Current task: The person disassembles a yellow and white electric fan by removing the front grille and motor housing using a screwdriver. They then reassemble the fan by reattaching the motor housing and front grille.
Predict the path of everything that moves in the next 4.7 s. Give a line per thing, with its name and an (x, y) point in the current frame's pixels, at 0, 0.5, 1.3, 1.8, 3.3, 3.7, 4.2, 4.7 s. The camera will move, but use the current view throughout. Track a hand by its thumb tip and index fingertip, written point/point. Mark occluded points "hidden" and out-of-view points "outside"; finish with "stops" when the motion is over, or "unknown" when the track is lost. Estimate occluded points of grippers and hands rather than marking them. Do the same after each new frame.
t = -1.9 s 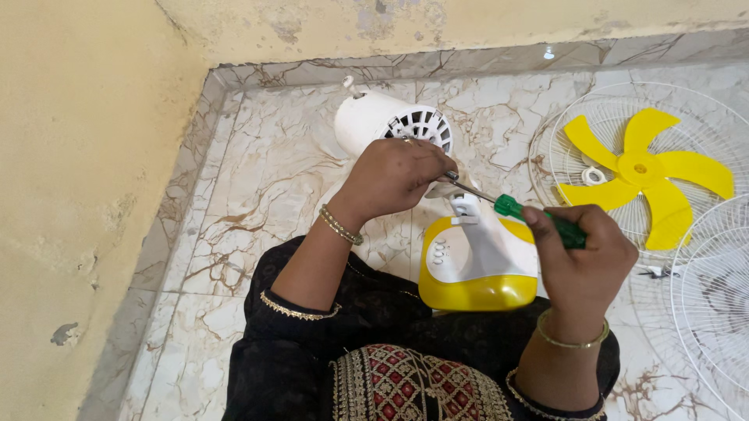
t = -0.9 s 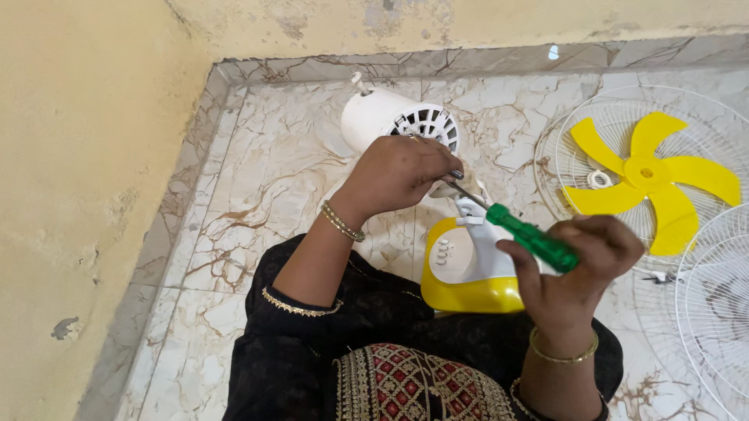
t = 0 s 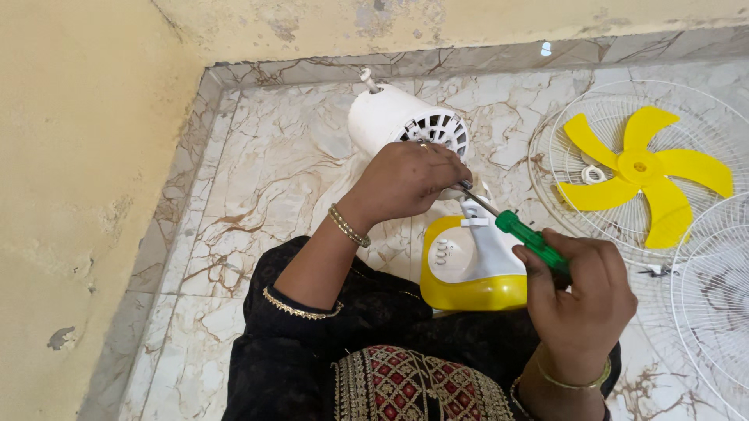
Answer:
green-handled screwdriver: (515, 228) (513, 222) (508, 204) hidden (498, 227) stops
fan body with motor and yellow base: (470, 208) (473, 206) (482, 202) (479, 189) (397, 169) (393, 176) (400, 186) (411, 193)
left hand: (447, 184)/(463, 182) (447, 182)/(463, 178) (469, 183)/(494, 164) (468, 189)/(500, 166) (397, 186)/(347, 147) (393, 194)/(340, 148) (363, 170)/(374, 162) (396, 165)/(411, 161)
right hand: (520, 245)/(548, 247) (522, 229)/(550, 242) (515, 207)/(521, 209) (506, 184)/(492, 161) (392, 196)/(414, 174) (392, 205)/(411, 177) (387, 218)/(406, 193) (449, 206)/(503, 137)

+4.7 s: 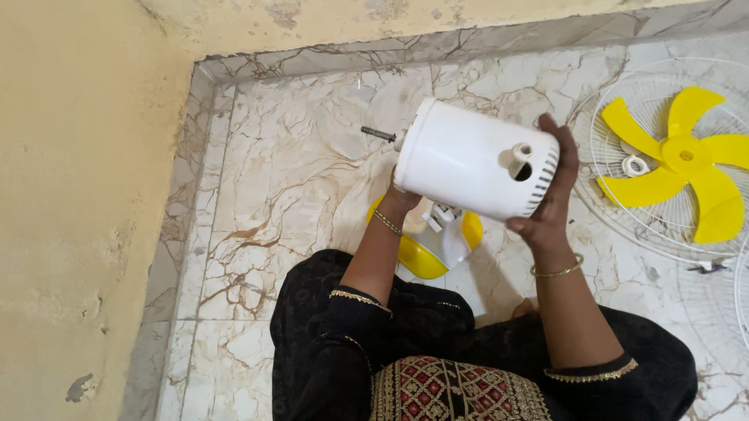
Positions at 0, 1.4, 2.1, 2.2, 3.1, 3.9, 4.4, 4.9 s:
fan body with motor and yellow base: (445, 193) (382, 192) (390, 201) (391, 202) (393, 206) (395, 197) (384, 193) (376, 195)
white rear wire grille with hub ring: (726, 298) (726, 298) (726, 298) (726, 298) (726, 298) outside outside (719, 157)
left hand: (417, 156)/(432, 149) (404, 201)/(390, 170) (430, 213)/(441, 187) (431, 212)/(441, 187) (433, 220)/(442, 197) (425, 211)/(434, 187) (418, 210)/(427, 183) (412, 210)/(418, 184)
right hand: (510, 224)/(567, 136) (508, 188)/(506, 180) (512, 220)/(507, 210) (511, 218)/(506, 209) (502, 226)/(506, 222) outside unknown

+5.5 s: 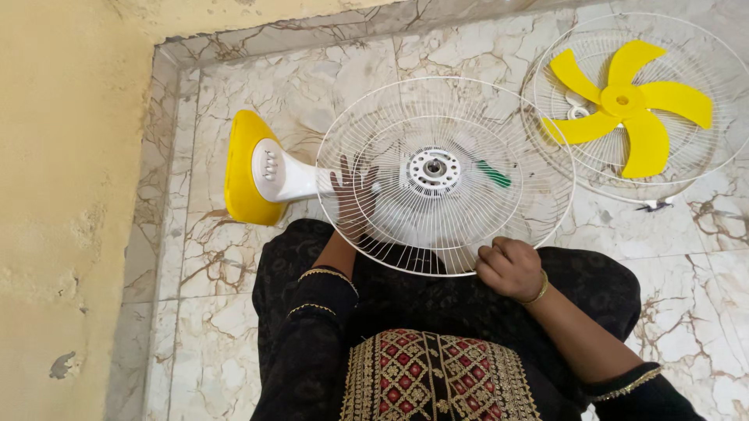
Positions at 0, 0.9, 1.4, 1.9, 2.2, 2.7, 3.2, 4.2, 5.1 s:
fan body with motor and yellow base: (334, 181) (371, 159) stops
white rear wire grille with hub ring: (440, 173) (449, 168) (449, 165) (454, 162) (457, 163) (459, 167) (450, 166) (446, 158) (427, 160)
white front wire grille: (632, 105) (632, 105) (632, 105) (632, 105) (632, 105) (632, 105) (632, 105) (632, 105) (629, 129)
left hand: (377, 190)/(378, 171) (456, 191)/(438, 125) (452, 165)/(428, 131) (460, 160)/(426, 131) (462, 161)/(428, 131) (472, 163)/(417, 134) (505, 265)/(505, 224) (505, 263)/(496, 210) (433, 184)/(399, 136)
right hand: (487, 250)/(480, 256) (469, 264)/(454, 241) (468, 262)/(463, 249) (506, 242)/(588, 222) (510, 242)/(585, 220) (519, 242)/(587, 219) (512, 241)/(583, 220) (561, 236)/(640, 209) (572, 195)/(586, 195)

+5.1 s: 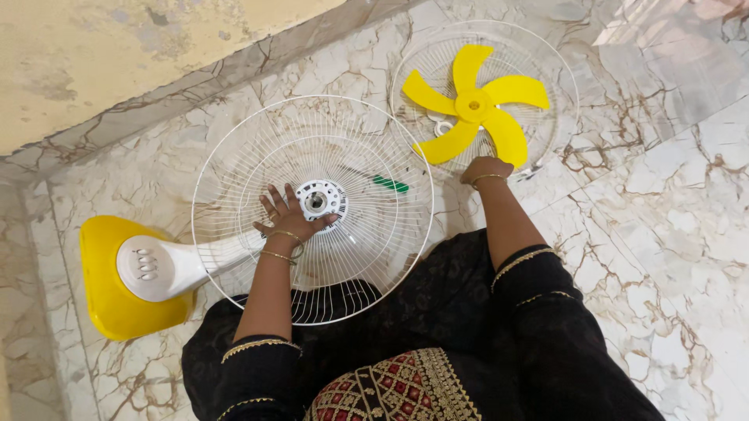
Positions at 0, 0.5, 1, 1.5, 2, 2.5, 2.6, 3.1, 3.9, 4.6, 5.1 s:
white rear wire grille with hub ring: (316, 205) (320, 204) (321, 206) (322, 205) (321, 201) (321, 200) (321, 199) (324, 196) (328, 199) (331, 200) (320, 201)
white front wire grille: (482, 108) (489, 150) (497, 148) stops
yellow fan blade: (474, 105) (478, 149) (496, 149) (496, 149) (498, 152) (501, 148) (505, 144) (491, 148) stops
white plastic lock nut: (444, 127) hidden hidden hidden hidden hidden hidden (502, 121) (300, 210) (309, 207) (307, 200)
left hand: (336, 221)/(286, 187) (339, 221)/(287, 185) (342, 225)/(290, 188) (344, 224)/(291, 186) (342, 221)/(290, 184) (342, 218)/(290, 184) (342, 218)/(290, 183) (347, 216)/(294, 180) (342, 227)/(296, 184) (342, 228)/(304, 187) (244, 331)/(206, 316)
right hand: (465, 178)/(477, 172) (440, 165)/(441, 162) (442, 172)/(460, 154) (450, 169)/(459, 162) (452, 172)/(461, 171) (462, 193)/(469, 180) (463, 178)/(481, 173) (537, 103)/(527, 105) (328, 217)/(296, 184) (327, 210)/(306, 174) (320, 192)/(305, 175)

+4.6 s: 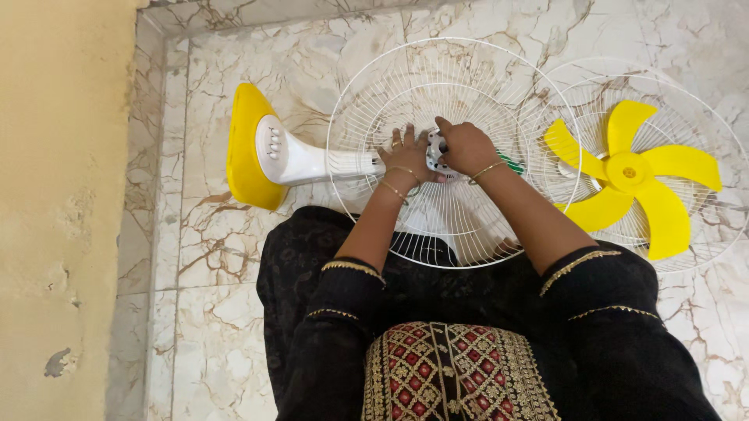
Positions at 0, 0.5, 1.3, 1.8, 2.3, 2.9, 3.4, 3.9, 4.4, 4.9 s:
fan body with motor and yellow base: (339, 165) (339, 165) (344, 160) (354, 157) stops
white plastic lock nut: (442, 147) (436, 135) (448, 130) (449, 136) (451, 140) (451, 144) (457, 140) (453, 144) stops
left hand: (447, 184)/(425, 130) (343, 234)/(319, 205) (342, 148)/(304, 123) (355, 149)/(343, 131) (351, 154)/(346, 126) (352, 154)/(346, 125) (353, 155)/(346, 127) stops
right hand: (442, 161)/(438, 117) (439, 142)/(433, 119) (462, 144)/(444, 116) (458, 143)/(445, 134) (462, 154)/(447, 143) (453, 160)/(446, 130) (444, 134)/(470, 139) (451, 164)/(469, 151) (471, 162)/(450, 130) (436, 145)/(457, 149)

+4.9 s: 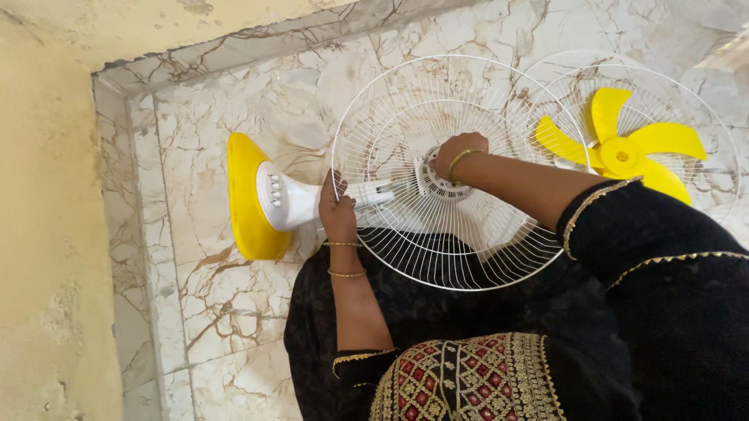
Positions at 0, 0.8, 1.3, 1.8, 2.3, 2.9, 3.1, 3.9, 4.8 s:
fan body with motor and yellow base: (346, 196) (352, 198) (375, 193) stops
white plastic lock nut: (445, 165) (449, 167) (449, 165) (441, 168) (448, 178) (450, 180) (452, 174) (459, 173) (454, 178)
left hand: (348, 201)/(334, 172) (348, 204)/(333, 174) (458, 187)/(439, 161) (435, 188)/(441, 158) (448, 232)/(421, 158) (456, 218)/(420, 160) (461, 223)/(423, 160) (467, 222)/(431, 156) (478, 222)/(428, 161)
right hand: (432, 170)/(454, 169) (429, 158)/(456, 165) (461, 177)/(437, 149) (444, 186)/(457, 187) (464, 193)/(434, 170) (439, 196)/(465, 173) (459, 198)/(447, 154) (466, 196)/(466, 162) (472, 186)/(460, 176)

